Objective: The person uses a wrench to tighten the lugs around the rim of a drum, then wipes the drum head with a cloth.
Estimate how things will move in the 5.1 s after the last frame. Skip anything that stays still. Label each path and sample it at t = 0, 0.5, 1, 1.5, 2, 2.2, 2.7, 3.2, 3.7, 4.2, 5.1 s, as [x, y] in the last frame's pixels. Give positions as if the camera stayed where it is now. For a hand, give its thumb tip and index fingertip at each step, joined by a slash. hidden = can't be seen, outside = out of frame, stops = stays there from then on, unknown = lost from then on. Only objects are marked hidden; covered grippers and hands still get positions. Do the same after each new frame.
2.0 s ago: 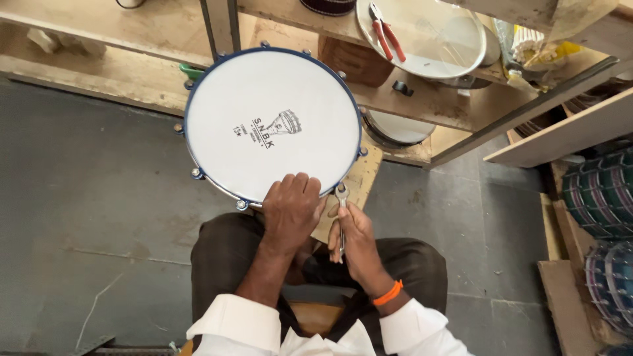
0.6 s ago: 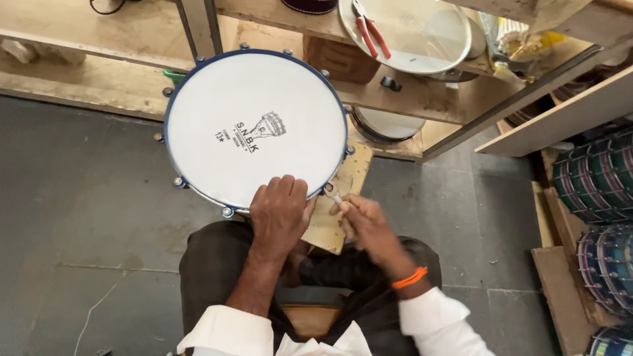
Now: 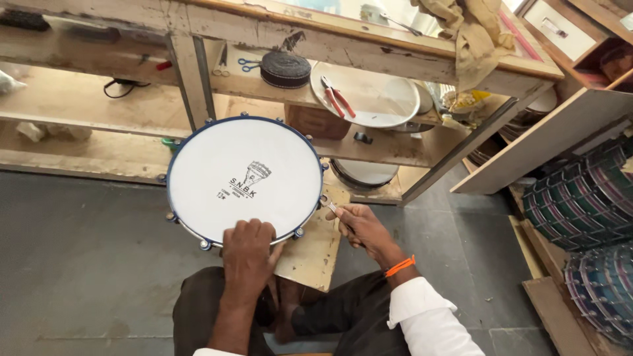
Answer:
silver open-ended wrench: [341, 217] [347, 237] [333, 246] [321, 254] [338, 250] [332, 249] [328, 246] [332, 244] [330, 244] [311, 249] [323, 234]
left hand: [283, 246]/[269, 236] [289, 241]/[276, 237] [294, 242]/[279, 237] [295, 238]/[281, 235] [295, 236]/[280, 234] [296, 237]/[281, 235] [295, 237]/[281, 235] [295, 233]/[280, 232] [296, 237]/[282, 235] [291, 234]/[282, 234] [295, 224]/[288, 220]
right hand: [337, 208]/[330, 220] [343, 225]/[338, 237] [330, 243]/[326, 256] [314, 242]/[309, 254] [334, 238]/[325, 249] [328, 243]/[323, 255] [321, 238]/[325, 252] [337, 232]/[325, 244] [325, 232]/[325, 249] [317, 238]/[306, 247] [323, 228]/[317, 240]

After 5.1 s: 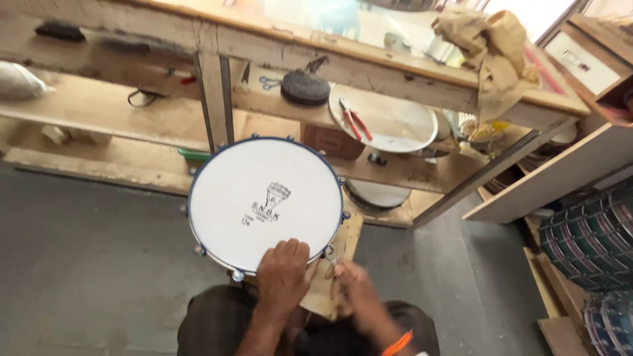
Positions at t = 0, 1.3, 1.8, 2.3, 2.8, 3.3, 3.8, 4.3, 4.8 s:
white drum with blue rim: [265, 205] [258, 211] [258, 210] [253, 213] [256, 210] [253, 209] [255, 208] [255, 210] [250, 211]
silver open-ended wrench: [338, 272] [347, 276] [334, 274] [319, 279] [337, 280] [321, 280] [339, 285] [340, 270] [329, 259]
left hand: [311, 260]/[305, 256] [288, 274]/[271, 271] [295, 272]/[278, 267] [300, 266]/[285, 266] [301, 271]/[286, 268] [300, 269]/[288, 266] [300, 269]/[286, 266] [302, 268]/[287, 266] [305, 271]/[292, 262]
right hand: [338, 266]/[332, 278] [351, 276]/[342, 269] [339, 276]/[330, 268] [320, 279]/[310, 271] [337, 272]/[328, 284] [317, 281]/[307, 290] [340, 277]/[332, 290] [339, 260]/[338, 275] [332, 258]/[323, 266]

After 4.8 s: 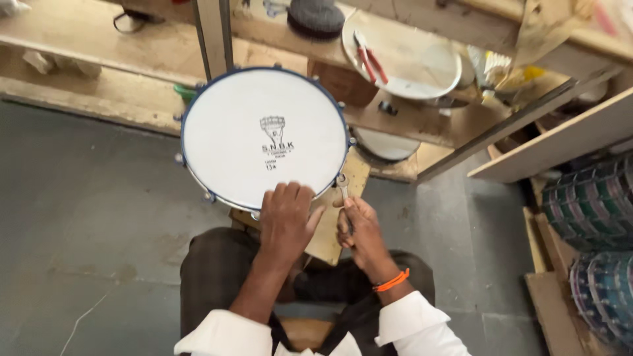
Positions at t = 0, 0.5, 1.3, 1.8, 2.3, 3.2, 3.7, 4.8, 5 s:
silver open-ended wrench: [346, 202] [371, 207] [345, 216] [353, 224] [350, 218] [361, 231] [362, 221] [364, 190] [359, 188]
left hand: [321, 211]/[309, 200] [299, 213]/[285, 205] [307, 209]/[290, 205] [309, 204]/[293, 200] [310, 207]/[294, 204] [318, 214]/[304, 211] [318, 217]/[303, 213] [304, 216]/[292, 203] [313, 213]/[302, 204]
right hand: [350, 200]/[339, 208] [372, 197]/[360, 205] [345, 209]/[338, 222] [358, 212]/[346, 222] [350, 208]/[341, 222] [363, 219]/[351, 231] [359, 213]/[353, 227] [366, 184]/[356, 193] [362, 184]/[349, 189]

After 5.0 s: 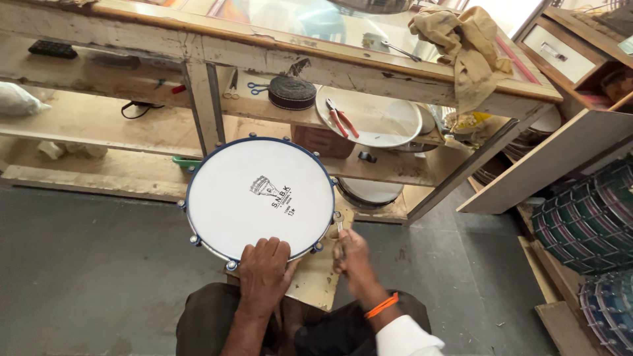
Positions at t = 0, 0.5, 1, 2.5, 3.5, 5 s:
silver open-ended wrench: [340, 235] [367, 229] [350, 269] [345, 271] [335, 264] [329, 268]
right hand: [342, 232]/[331, 238] [370, 226]/[358, 224] [348, 263]/[345, 275] [344, 263]/[337, 276] [335, 257]/[328, 267] [330, 268]/[321, 273]

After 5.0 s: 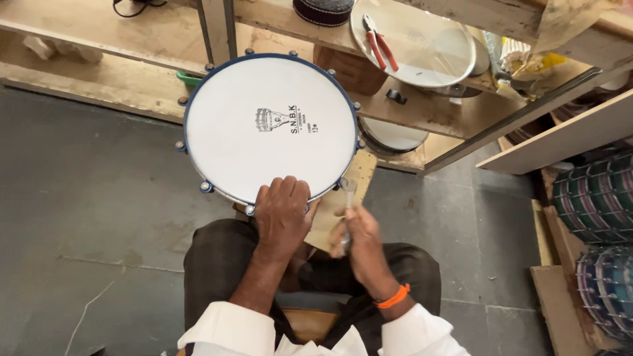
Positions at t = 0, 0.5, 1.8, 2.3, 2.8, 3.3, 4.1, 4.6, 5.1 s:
silver open-ended wrench: [348, 212] [364, 213] [363, 216] [359, 207] [376, 185] [365, 224] [370, 195] [363, 210] [381, 203]
left hand: [319, 199]/[305, 199] [318, 202]/[305, 198] [320, 200]/[308, 199] [317, 202]/[305, 198] [270, 187]/[242, 176] [242, 170]/[209, 154] [242, 174]/[207, 155] [247, 174]/[216, 166] [230, 165]/[207, 154]
right hand: [349, 211]/[338, 215] [366, 210]/[357, 222] [364, 210]/[357, 223] [357, 203]/[350, 217] [378, 176]/[365, 185] [364, 215]/[355, 227] [365, 190]/[360, 200] [362, 204]/[348, 198] [384, 201]/[377, 207]

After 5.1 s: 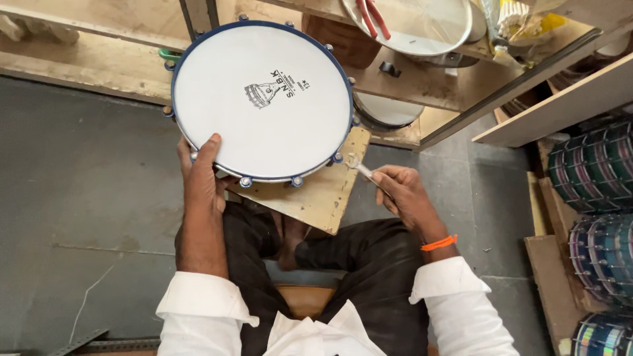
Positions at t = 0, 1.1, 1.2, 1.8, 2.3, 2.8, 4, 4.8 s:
white drum with blue rim: [261, 101] [261, 100] [261, 99] [253, 100] [252, 99] [257, 98] [260, 114] [258, 116]
silver open-ended wrench: [372, 176] [377, 165] [371, 165] [349, 161] [373, 160] [363, 152] hidden [174, 146]
left hand: [216, 139]/[192, 130] [300, 187]/[279, 173] [301, 187]/[279, 174] [308, 181]/[281, 173] [308, 181]/[283, 175] [309, 185]/[283, 178] [263, 147]/[267, 142] [212, 139]/[206, 133]
right hand: [375, 174]/[368, 181] [379, 161]/[373, 168] [376, 162]/[369, 169] [347, 168]/[340, 163] [380, 160]/[371, 154] [369, 152]/[360, 152] [466, 46]/[466, 36] outside

